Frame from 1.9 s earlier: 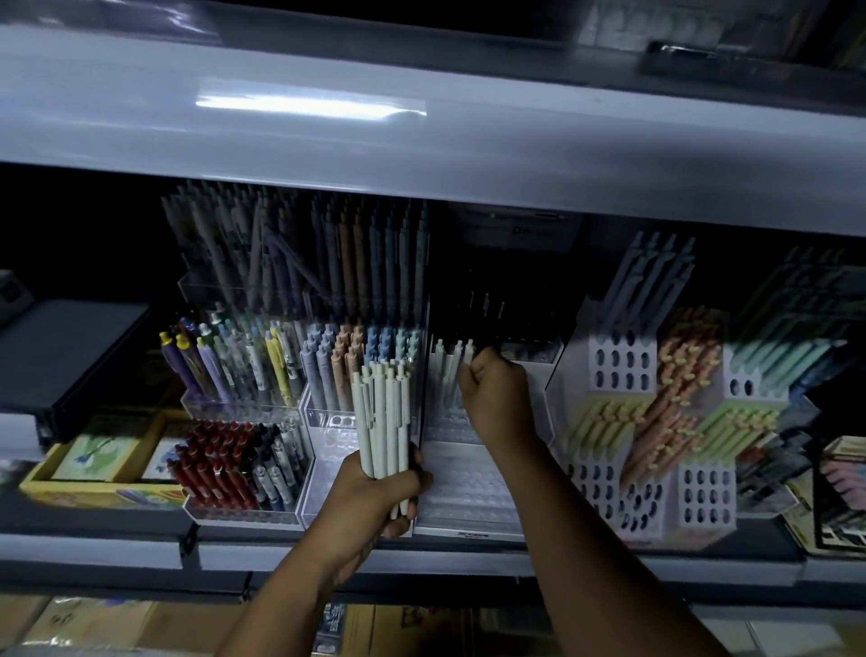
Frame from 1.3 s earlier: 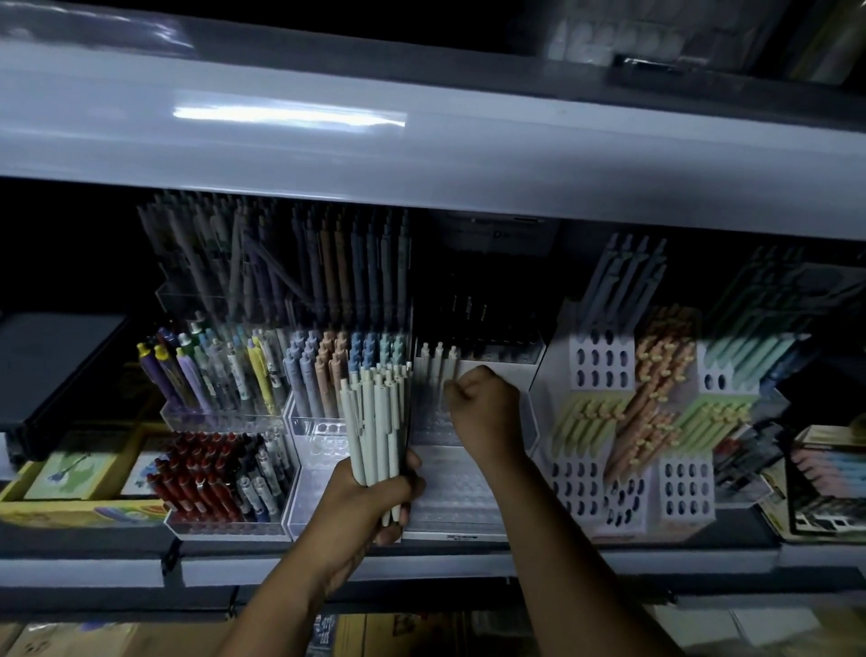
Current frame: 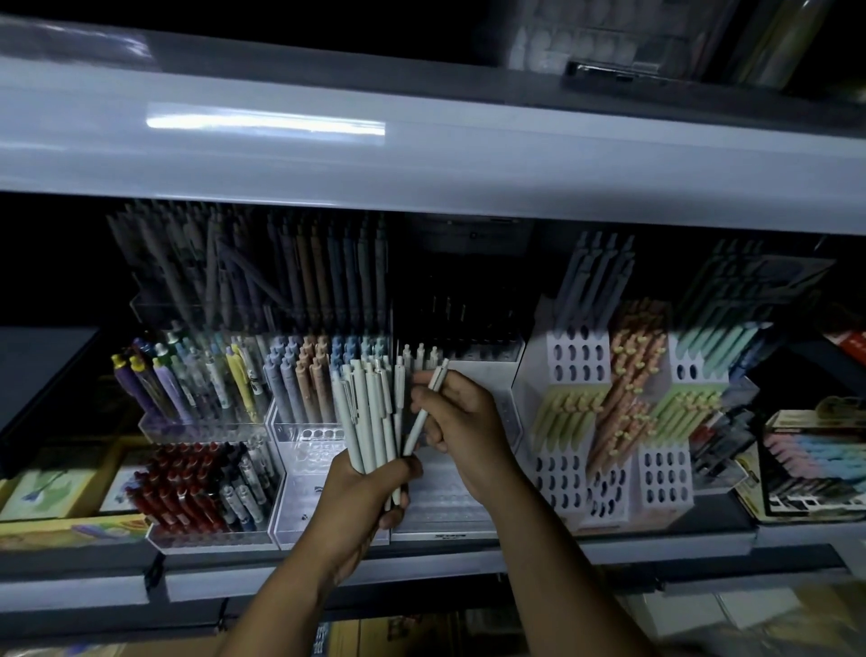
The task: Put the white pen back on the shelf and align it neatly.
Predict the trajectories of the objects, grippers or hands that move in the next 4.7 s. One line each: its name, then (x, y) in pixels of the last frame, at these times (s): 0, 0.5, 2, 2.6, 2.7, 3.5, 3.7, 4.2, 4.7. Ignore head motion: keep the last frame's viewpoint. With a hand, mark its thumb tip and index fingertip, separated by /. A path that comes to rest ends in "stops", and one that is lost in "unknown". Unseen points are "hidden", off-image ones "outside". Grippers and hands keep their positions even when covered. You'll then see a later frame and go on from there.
bunch of white pens: (371, 420) (360, 421) (353, 424) (365, 416) (368, 416) (372, 416) (364, 419) (355, 419) (355, 420)
white pen: (425, 409) (472, 373) (442, 374) stops
white pen: hidden hidden hidden hidden (413, 396) (435, 409) (467, 379) (479, 364) (467, 360)
left hand: (419, 469)/(408, 457) (407, 469)/(403, 456) (390, 468)/(395, 447) (400, 461)/(406, 454) (404, 458)/(407, 451) (413, 458)/(417, 452) (411, 457)/(407, 451) (403, 463)/(399, 447) (401, 465)/(398, 446)
right hand: (420, 392)/(411, 383) (482, 361)/(473, 375) (449, 371)/(463, 389) (450, 379)/(451, 386) (441, 377)/(437, 398) (445, 390)/(443, 400) (498, 359)/(490, 369) (486, 353)/(484, 369) (475, 343)/(476, 359)

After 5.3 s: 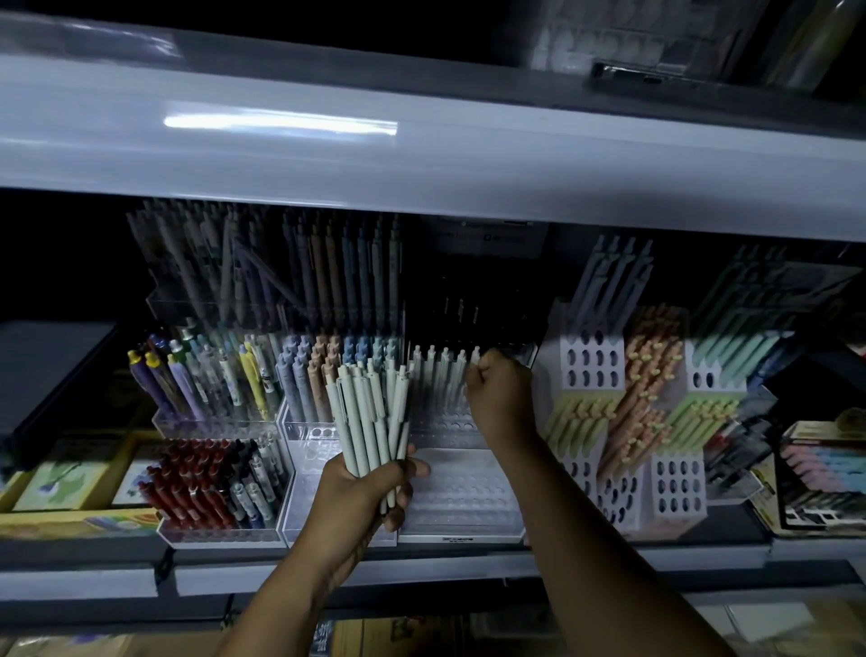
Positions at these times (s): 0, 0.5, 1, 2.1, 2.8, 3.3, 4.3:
white pen: hidden (407, 412) (414, 412) (510, 371) (483, 375) stops
left hand: (403, 468)/(407, 454) (413, 466)/(409, 452) (421, 464)/(418, 451) (411, 463)/(409, 464) (411, 472)/(412, 470) (417, 473)/(418, 467) (410, 480)/(412, 471)
right hand: (478, 364)/(486, 385) (479, 388)/(483, 373) (418, 400)/(417, 412) (517, 371)/(511, 380) (491, 373)/(497, 388) (488, 379)/(492, 396) (488, 368)/(493, 389)

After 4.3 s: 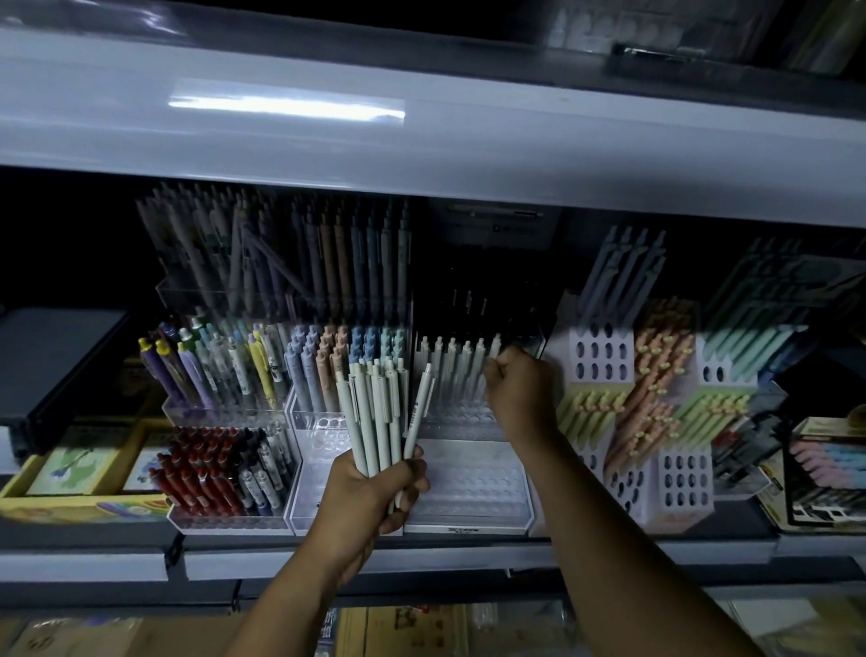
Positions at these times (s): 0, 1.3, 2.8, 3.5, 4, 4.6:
bunch of white pens: (377, 420) (397, 406) (393, 408) (396, 416) (396, 412) (385, 412)
white pen: (418, 410) (449, 393) (513, 367) (505, 367) (501, 360) (501, 360)
white pen: hidden hidden hidden hidden (432, 392) (461, 377)
left hand: (417, 469)/(420, 461) (439, 450)/(438, 447) (437, 457)/(435, 445) (439, 469)/(438, 453) (436, 460)/(437, 447) (426, 460)/(428, 447)
right hand: (495, 361)/(500, 381) (464, 387)/(459, 407) (519, 362)/(519, 383) (508, 368)/(515, 381) (461, 387)/(453, 392) (485, 363)/(477, 370)

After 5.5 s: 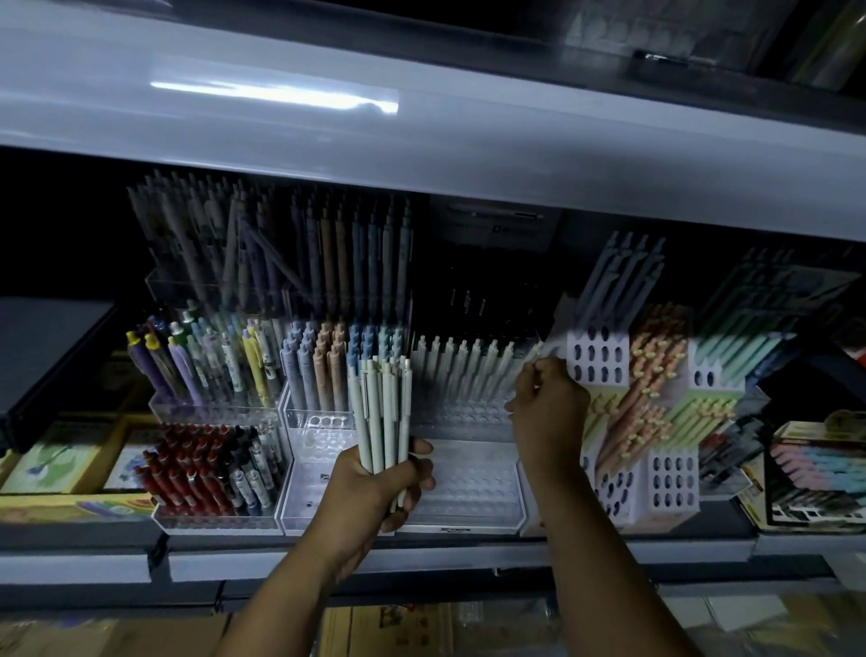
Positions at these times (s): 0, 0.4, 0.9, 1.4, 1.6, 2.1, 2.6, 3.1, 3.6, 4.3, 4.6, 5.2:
bunch of white pens: (383, 419) (390, 418) (398, 421) (398, 418) (396, 418) (416, 416) (433, 416) (429, 421) (419, 422) stops
white pen: hidden hidden hidden hidden hidden (456, 412) (486, 408) (556, 363) (528, 367) (518, 381) stops
left hand: (425, 469)/(425, 451) (429, 471)/(432, 451) (438, 473)/(439, 456) (438, 472)/(440, 454) (435, 470)/(437, 452) (456, 467)/(452, 466) (475, 461)/(471, 475) (469, 460)/(460, 479) (459, 462)/(449, 471) stops
right hand: (533, 360)/(528, 382) (534, 357)/(531, 373) (525, 371)/(520, 376) (518, 365)/(516, 369) (514, 375)/(517, 372) (469, 372)/(468, 376) (492, 374)/(488, 379) (563, 338)/(569, 356) (544, 341)/(547, 364) (542, 355)/(533, 365) (525, 348)/(526, 352) (522, 327)/(516, 343)

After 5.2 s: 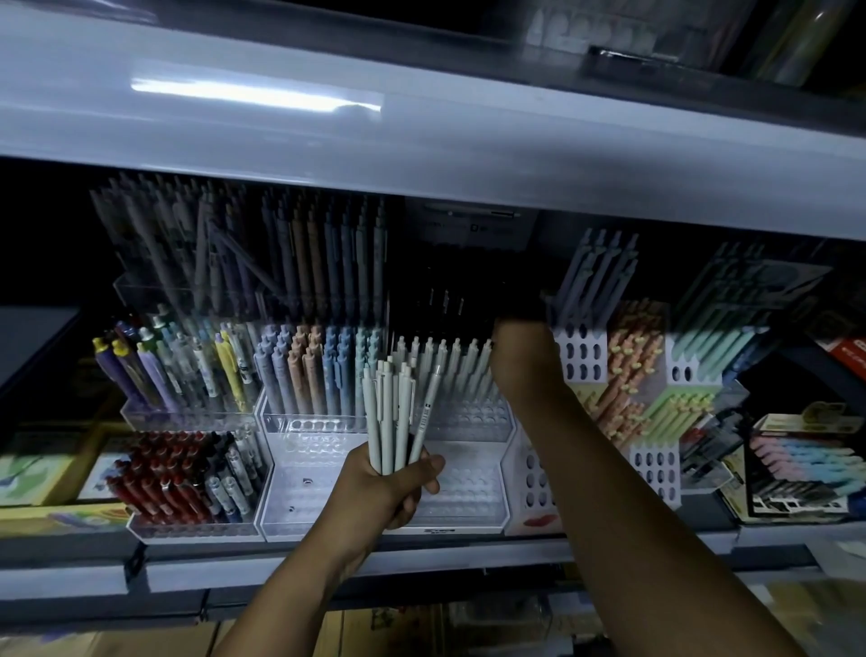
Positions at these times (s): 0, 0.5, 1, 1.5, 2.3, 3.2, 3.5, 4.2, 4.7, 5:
bunch of white pens: (394, 421) (387, 419) (371, 428) (335, 431) (332, 429) (320, 434) stops
white pen: (494, 385) (490, 378) (485, 368) stops
white pen: (426, 412) (417, 410) (402, 425) (422, 377) (401, 367) (391, 376) stops
white pen: hidden hidden hidden hidden hidden (364, 422) (373, 431) (424, 371) (420, 367) (415, 363)
left hand: (435, 461)/(427, 471) (427, 456)/(420, 472) (418, 458)/(412, 480) (384, 458)/(376, 469) (366, 458)/(363, 470) (356, 450)/(380, 471) (356, 449)/(378, 462) (352, 447)/(370, 449) stops
right hand: (501, 326)/(494, 341) (492, 348)/(488, 345) (411, 398)/(410, 400) (453, 359)/(453, 365) (409, 361)/(415, 377) (383, 384)/(372, 391) (399, 384)/(396, 387) (444, 357)/(445, 365) (433, 347)/(438, 364) (427, 343)/(432, 360)

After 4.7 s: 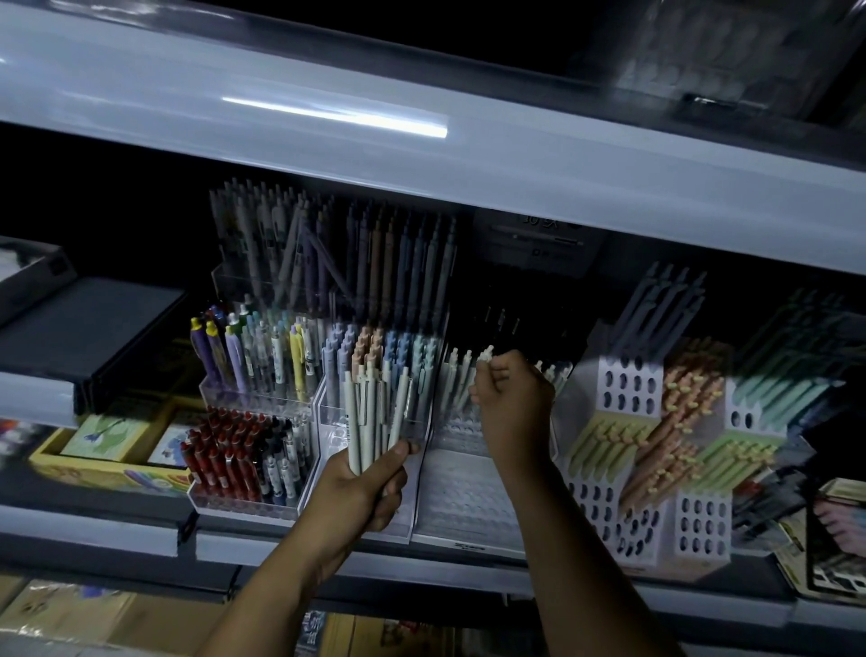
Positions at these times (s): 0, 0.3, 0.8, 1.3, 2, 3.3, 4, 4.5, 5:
bunch of white pens: (372, 423) (377, 426) (377, 426) (379, 423) (379, 423) (390, 421) (387, 417) (392, 419) (392, 423)
white pen: (399, 408) (404, 413) (403, 413) (408, 410) (410, 409) (490, 383) (475, 384) (474, 382) (480, 370)
left hand: (403, 448)/(417, 452) (405, 452)/(417, 457) (405, 454)/(417, 457) (409, 450)/(419, 455) (410, 448)/(419, 456) (426, 451)/(417, 456) (413, 440)/(408, 457) (416, 445)/(406, 464) (422, 447)/(416, 461)
right hand: (485, 362)/(488, 378) (480, 357)/(483, 375) (472, 376)/(477, 397) (472, 376)/(477, 394) (467, 388)/(471, 403) (498, 369)/(501, 384) (481, 381)/(492, 400) (476, 388)/(487, 402) (444, 385)/(439, 412)

